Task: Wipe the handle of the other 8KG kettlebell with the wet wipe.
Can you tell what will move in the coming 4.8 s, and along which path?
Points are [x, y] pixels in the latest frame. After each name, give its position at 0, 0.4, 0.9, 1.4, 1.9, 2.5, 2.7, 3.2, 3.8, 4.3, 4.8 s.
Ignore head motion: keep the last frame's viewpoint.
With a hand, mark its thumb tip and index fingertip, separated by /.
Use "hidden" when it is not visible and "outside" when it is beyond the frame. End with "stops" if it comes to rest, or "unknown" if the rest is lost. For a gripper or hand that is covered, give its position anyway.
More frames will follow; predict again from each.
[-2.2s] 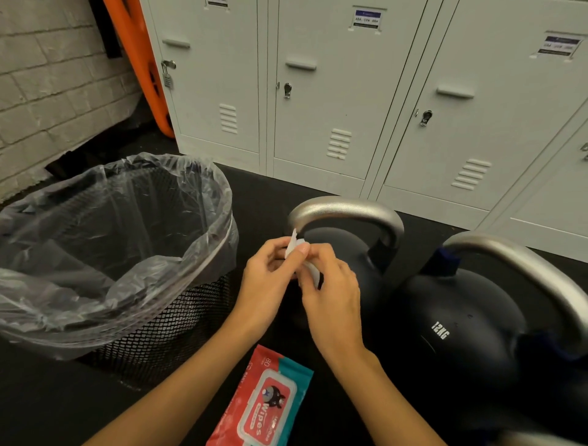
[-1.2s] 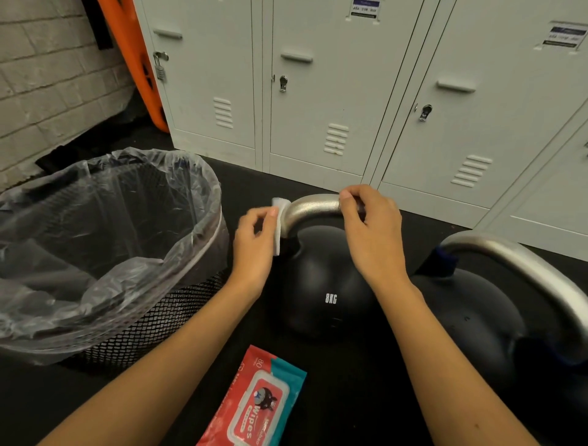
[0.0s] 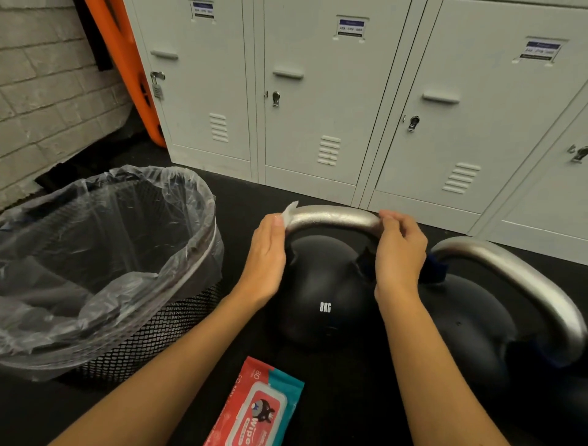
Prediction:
white wet wipe: [288, 216] [375, 220] [353, 215] [326, 213] [309, 205] [362, 236] [388, 232] [309, 210] [315, 213] [345, 218] [373, 211]
left hand: [279, 216]/[295, 216] [367, 222]/[352, 214] [345, 237]/[317, 182] [292, 256]/[274, 237] [286, 254]/[276, 244] stops
right hand: [389, 216]/[380, 206] [406, 206]/[395, 196] [361, 204]/[347, 197] [312, 220]/[299, 207] [273, 228]/[273, 229] [372, 206]/[353, 217] [394, 230]/[385, 220] [281, 240]/[271, 223] [306, 229]/[310, 194] [336, 229]/[348, 196] [386, 193]/[368, 206]

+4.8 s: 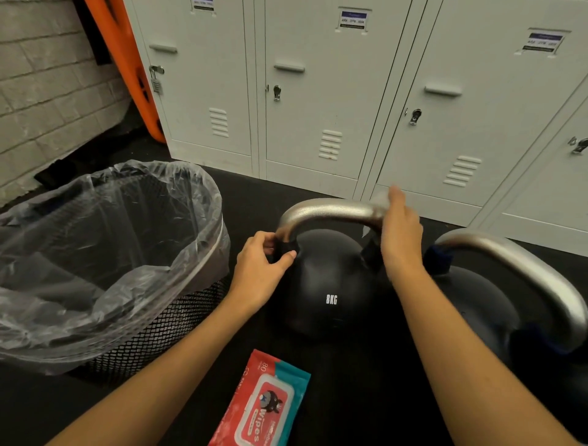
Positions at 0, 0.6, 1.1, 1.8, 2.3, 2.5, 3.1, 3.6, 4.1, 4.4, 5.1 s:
white wet wipe: [379, 204] [377, 213] [372, 237] [384, 260] [389, 242] [366, 220] [315, 206] [292, 220] [304, 199] [290, 246] [287, 256]
left hand: [294, 251]/[281, 237] [293, 252]/[281, 235] [294, 252]/[282, 236] [294, 252]/[282, 235] [295, 252]/[283, 235] [291, 254]/[283, 234] [297, 167]/[312, 159] [289, 215]/[293, 191] [293, 199]/[312, 197] [281, 249]/[271, 224] [290, 257]/[269, 230]
right hand: [391, 186]/[374, 199] [374, 196]/[368, 218] [385, 216]/[363, 231] [388, 245]/[375, 245] [389, 223]/[381, 227] [370, 194]/[370, 215] [298, 223]/[308, 185] [333, 190]/[335, 207] [334, 194]/[339, 212] [336, 192]/[342, 212] [336, 194]/[338, 206]

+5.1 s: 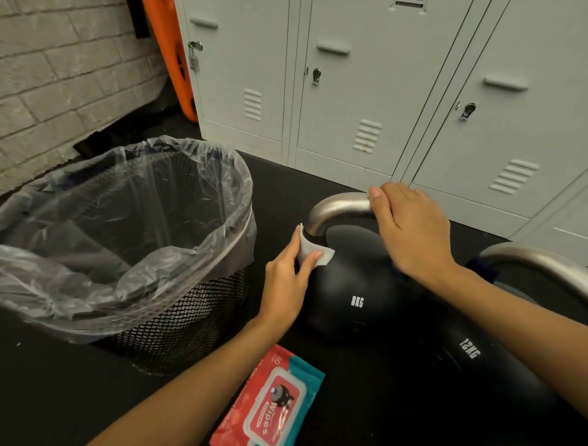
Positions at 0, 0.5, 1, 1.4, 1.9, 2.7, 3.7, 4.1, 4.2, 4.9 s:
white wet wipe: [313, 250] [310, 266] [314, 267] [314, 214] [326, 230] [407, 193] [403, 229] [352, 193] [341, 195] [338, 195]
left hand: [317, 252]/[297, 221] [304, 261]/[294, 239] [305, 259]/[300, 237] [311, 204]/[329, 209] [313, 203]/[330, 223] [406, 209]/[395, 161] [333, 241]/[305, 206] [326, 238]/[306, 218] [326, 238]/[307, 218] [334, 255]/[296, 224]
right hand: [377, 190]/[375, 203] [378, 188]/[380, 208] [378, 189]/[380, 208] [378, 188]/[376, 207] [378, 189]/[377, 205] [419, 160]/[408, 160] [415, 204]/[410, 214] [369, 190]/[364, 200] [357, 185]/[354, 198] [352, 195]/[347, 189]

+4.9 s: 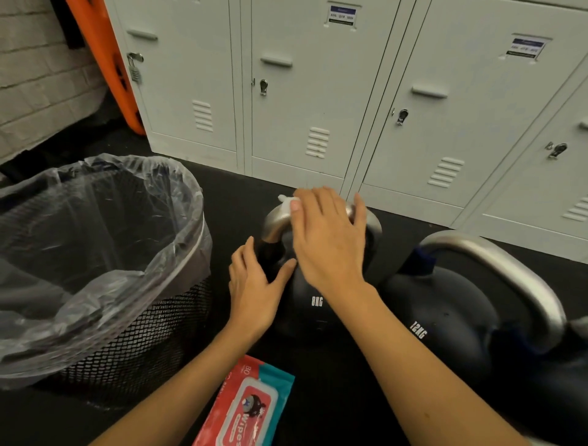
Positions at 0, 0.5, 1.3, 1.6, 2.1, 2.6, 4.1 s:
white wet wipe: [288, 202] [327, 203] [361, 217] [374, 252] [331, 200] [365, 260] [327, 193]
left hand: [292, 260]/[252, 233] [332, 314]/[322, 264] [330, 314]/[321, 266] [330, 314]/[320, 266] [330, 314]/[324, 264] [302, 277]/[313, 260] [277, 256]/[262, 229]
right hand: [300, 202]/[297, 195] [343, 199]/[330, 196] [375, 206]/[355, 211] [373, 244]/[352, 252] [343, 195]/[330, 204] [375, 249]/[357, 248] [338, 203]/[332, 188]

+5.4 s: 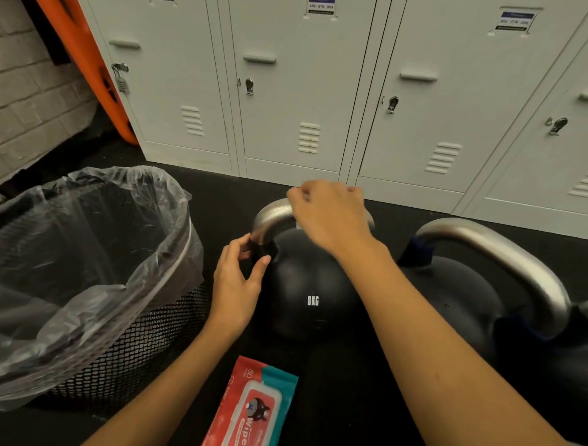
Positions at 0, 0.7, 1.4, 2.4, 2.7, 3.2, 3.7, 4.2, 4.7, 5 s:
white wet wipe: hidden [363, 232] [362, 258] [293, 229] [275, 241] [270, 247] [290, 247] [306, 246] [344, 238] [336, 238]
left hand: [267, 258]/[256, 235] [265, 258]/[257, 235] [266, 258]/[255, 234] [266, 259]/[257, 235] [265, 260]/[255, 234] [265, 260]/[255, 234] [252, 254]/[250, 231] [314, 250]/[316, 237] [348, 233]/[359, 230] [335, 237]/[341, 223]
right hand: [300, 185]/[302, 213] [354, 237]/[377, 210] [358, 252]/[374, 240] [297, 223]/[292, 215] [283, 229]/[268, 226] [282, 234]/[271, 229] [294, 237]/[289, 221] [322, 239]/[320, 224] [373, 218]/[347, 195] [375, 219]/[347, 195]

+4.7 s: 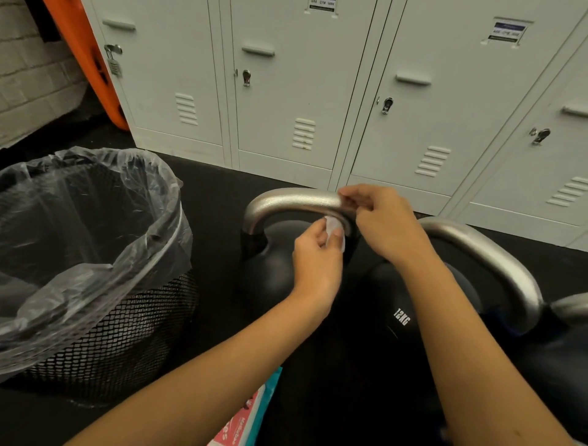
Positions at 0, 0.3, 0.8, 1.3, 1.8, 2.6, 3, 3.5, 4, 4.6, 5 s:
white wet wipe: [334, 232] [326, 231] [333, 241] [335, 226] [338, 227] [342, 227] [344, 233] [343, 231] [344, 225] stops
left hand: [338, 227]/[349, 224] [326, 231]/[332, 217] [321, 243]/[324, 226] [338, 230]/[354, 227] [339, 223]/[358, 224] [339, 225]/[353, 220] [346, 237]/[351, 227] [341, 228]/[350, 221] [345, 225]/[353, 210] [345, 230]/[346, 211] [345, 222]/[339, 212]
right hand: [363, 213]/[339, 189] [364, 214]/[338, 189] [348, 240]/[351, 220] [336, 239]/[332, 222] [363, 211]/[343, 185] [328, 202]/[338, 195] [347, 205]/[340, 193] [350, 212]/[346, 199] [351, 212]/[347, 199] [348, 203]/[344, 204] [348, 202]/[343, 202]

